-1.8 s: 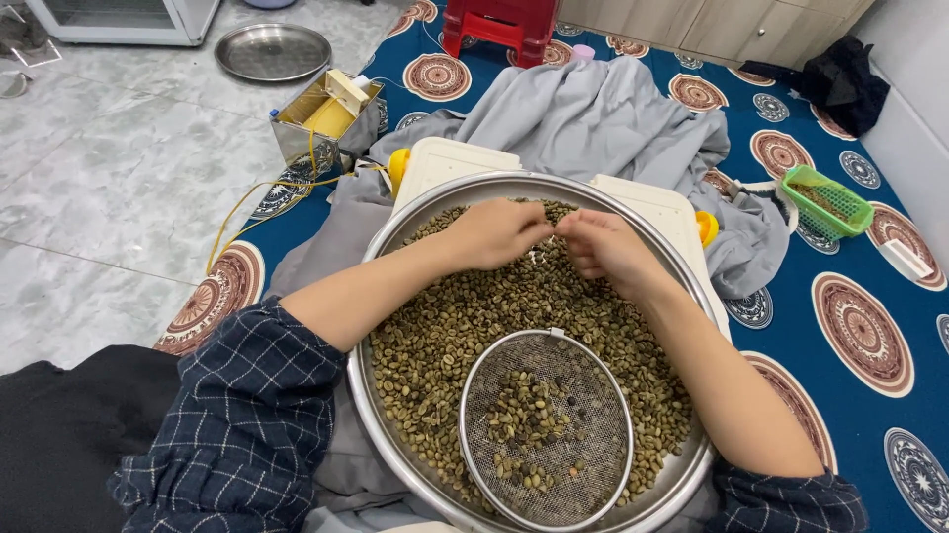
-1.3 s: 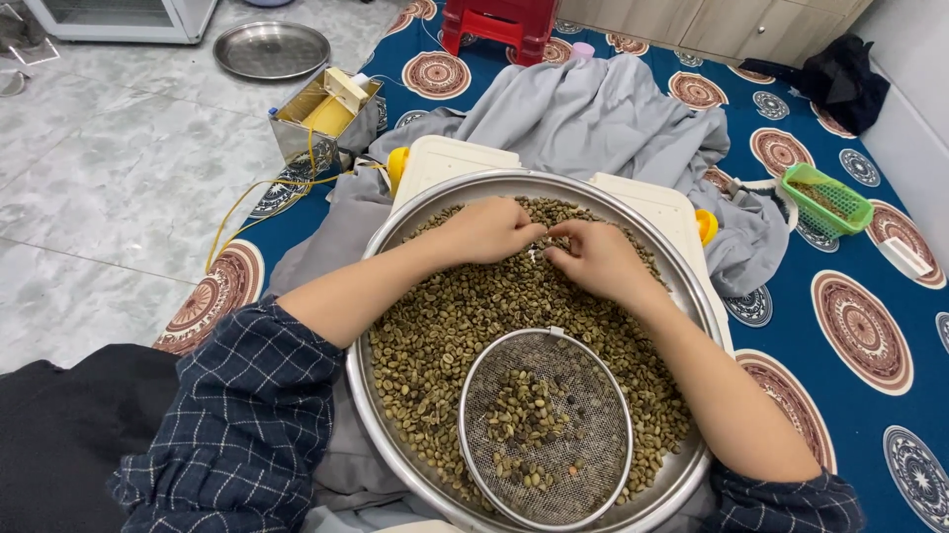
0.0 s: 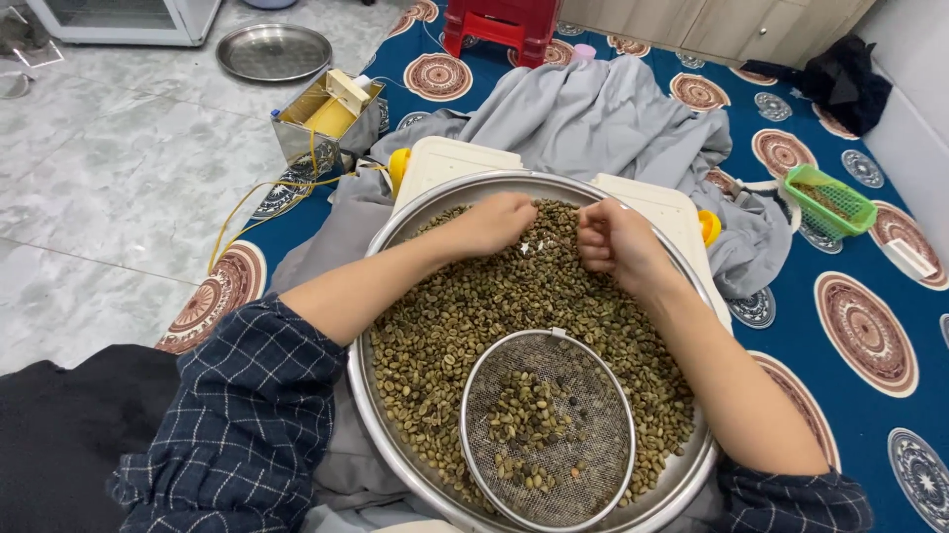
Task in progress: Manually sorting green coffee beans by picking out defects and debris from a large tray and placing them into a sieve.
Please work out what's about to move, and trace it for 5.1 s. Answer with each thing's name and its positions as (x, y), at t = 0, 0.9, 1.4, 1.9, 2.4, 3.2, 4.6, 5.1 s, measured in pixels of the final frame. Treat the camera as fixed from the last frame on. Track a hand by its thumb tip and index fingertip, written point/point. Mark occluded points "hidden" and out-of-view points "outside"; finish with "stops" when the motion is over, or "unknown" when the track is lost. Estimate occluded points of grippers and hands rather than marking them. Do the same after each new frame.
left hand: (531, 208)/(525, 225) (515, 239)/(497, 244) (517, 233)/(502, 241) (537, 264)/(528, 251) (530, 235)/(525, 235) (523, 265)/(521, 262) (528, 252)/(520, 247) (536, 219)/(523, 239)
right hand: (585, 211)/(579, 221) (576, 233)/(559, 242) (544, 251)/(537, 242) (581, 204)/(569, 223) (556, 261)/(551, 258) (566, 226)/(572, 234) (555, 253)/(555, 248) (586, 210)/(585, 223)

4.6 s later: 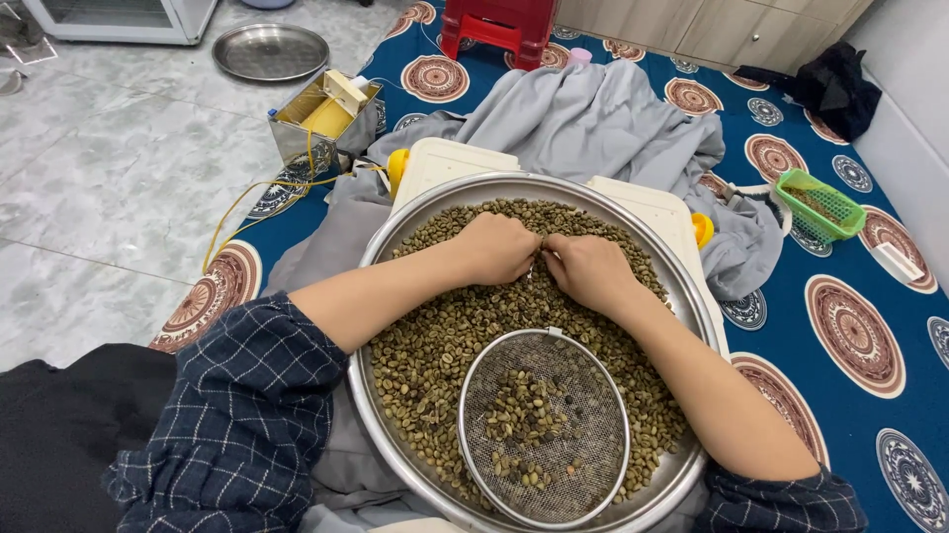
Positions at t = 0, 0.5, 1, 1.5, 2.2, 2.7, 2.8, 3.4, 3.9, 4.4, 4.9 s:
left hand: (527, 253)/(519, 249) (535, 221)/(522, 240) (519, 237)/(508, 259) (525, 249)/(516, 249) (531, 217)/(523, 230) (531, 205)/(510, 227) (534, 219)/(510, 246) (522, 242)/(513, 249) (532, 228)/(531, 241) (533, 236)/(532, 253) (532, 244)/(533, 244)
right hand: (554, 255)/(554, 250) (584, 212)/(584, 225) (587, 243)/(582, 253) (552, 254)/(549, 250) (588, 215)/(581, 224) (595, 203)/(597, 230) (580, 228)/(592, 257) (545, 256)/(543, 250) (577, 226)/(566, 238) (544, 236)/(543, 263) (546, 249)/(541, 246)

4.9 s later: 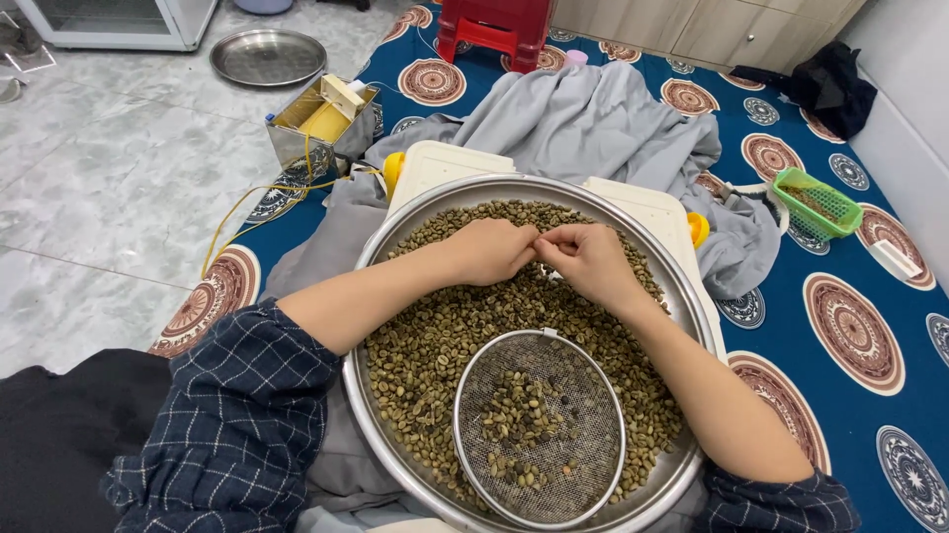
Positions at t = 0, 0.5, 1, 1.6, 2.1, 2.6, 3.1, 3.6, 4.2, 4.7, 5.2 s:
left hand: (529, 244)/(529, 244) (543, 220)/(530, 242) (539, 218)/(525, 239) (513, 213)/(511, 213) (502, 228)/(498, 230) (516, 247)/(516, 241) (522, 244)/(527, 232) (541, 232)/(541, 229) (536, 226)/(535, 227) stops
right hand: (543, 249)/(538, 247) (583, 226)/(573, 226) (591, 210)/(571, 214) (561, 253)/(566, 246) (580, 253)/(581, 248) (544, 253)/(541, 245) (553, 244)/(547, 245) (553, 230)/(558, 243) (553, 232)/(550, 241) (566, 209)/(546, 234) (564, 216)/(558, 234)

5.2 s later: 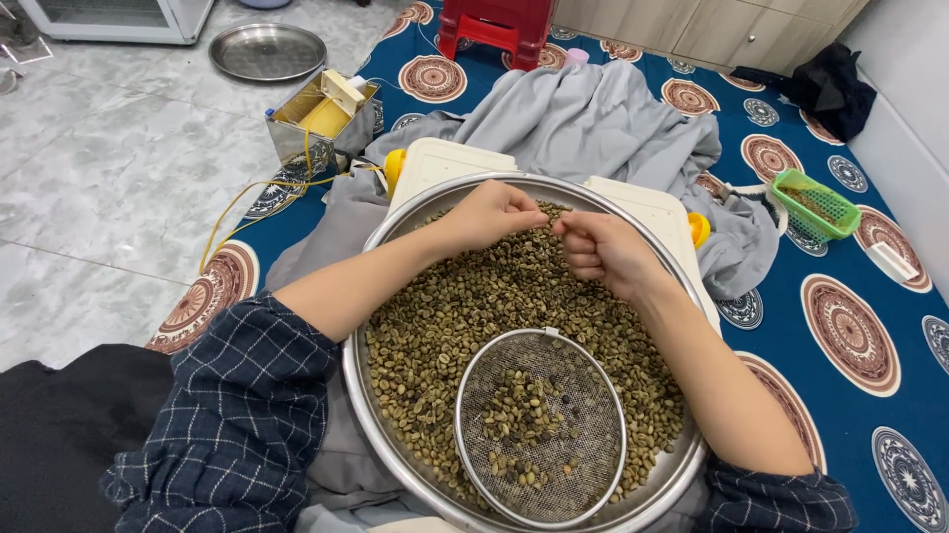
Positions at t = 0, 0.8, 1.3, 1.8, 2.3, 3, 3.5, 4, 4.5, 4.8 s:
left hand: (536, 221)/(539, 226) (527, 218)/(520, 234) (514, 227)/(516, 226) (512, 226)/(512, 226) (511, 197)/(510, 212) (515, 214)/(512, 226) (522, 203)/(522, 212) (526, 198)/(506, 229) (514, 227)/(516, 228) (507, 233)/(515, 235)
right hand: (565, 214)/(560, 232) (568, 253)/(561, 248) (551, 251)/(556, 253) (571, 216)/(569, 224) (590, 208)/(585, 217) (543, 243)/(528, 229) (548, 237)/(542, 230) (580, 225)/(565, 221) (541, 239)/(527, 232) (543, 239)/(538, 237)

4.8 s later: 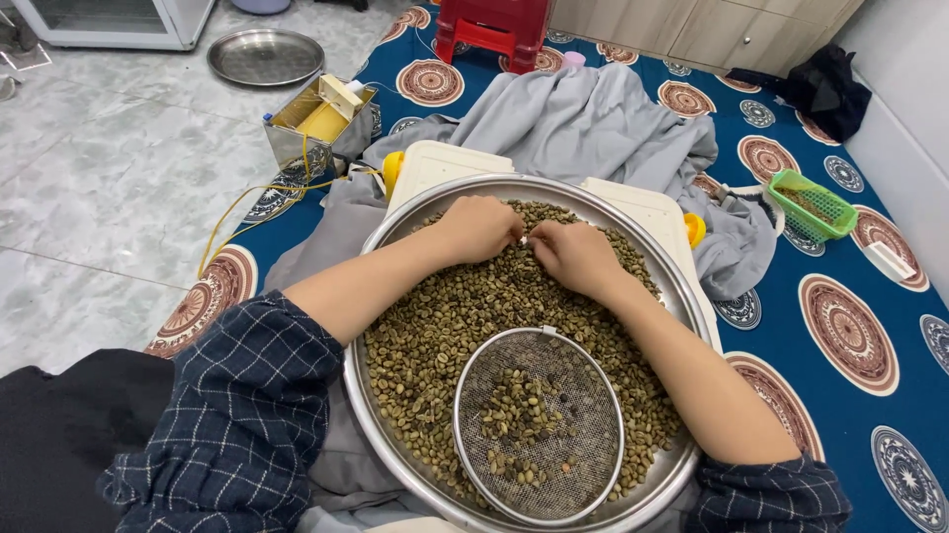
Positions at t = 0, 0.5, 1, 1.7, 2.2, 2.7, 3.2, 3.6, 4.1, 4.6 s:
left hand: (505, 235)/(513, 237) (519, 228)/(519, 229) (508, 213)/(506, 214) (513, 242)/(513, 242) (517, 214)/(514, 220) (506, 221)/(511, 230) (515, 255)/(507, 256) (514, 236)/(513, 230) (504, 214)/(506, 218) (509, 273)/(493, 281)
right hand: (540, 241)/(536, 239) (580, 211)/(580, 220) (542, 231)/(535, 232) (546, 234)/(547, 238) (566, 231)/(551, 234) (534, 246)/(533, 243) (541, 259)/(538, 254) (539, 246)/(541, 243) (566, 209)/(557, 221) (534, 275)/(526, 263)

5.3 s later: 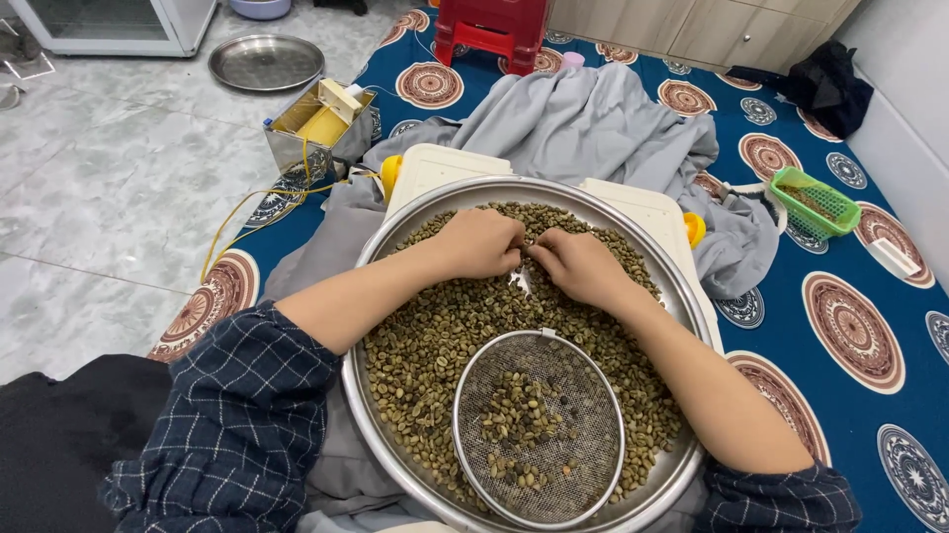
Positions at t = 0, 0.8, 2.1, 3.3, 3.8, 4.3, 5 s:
small green coffee bean: hidden hidden hidden (543, 245) (545, 231) (532, 224) hidden
left hand: (513, 249)/(502, 252) (521, 242)/(510, 244) (508, 243)/(505, 238) (539, 250)/(544, 238) (545, 237)/(551, 221) (525, 230)/(525, 224) (543, 246)/(548, 241)
right hand: (538, 249)/(541, 250) (555, 216)/(559, 239) (535, 253)/(543, 258) (541, 234)/(546, 257) (551, 222)/(551, 247) (554, 220)/(549, 242) (572, 201)/(535, 252)

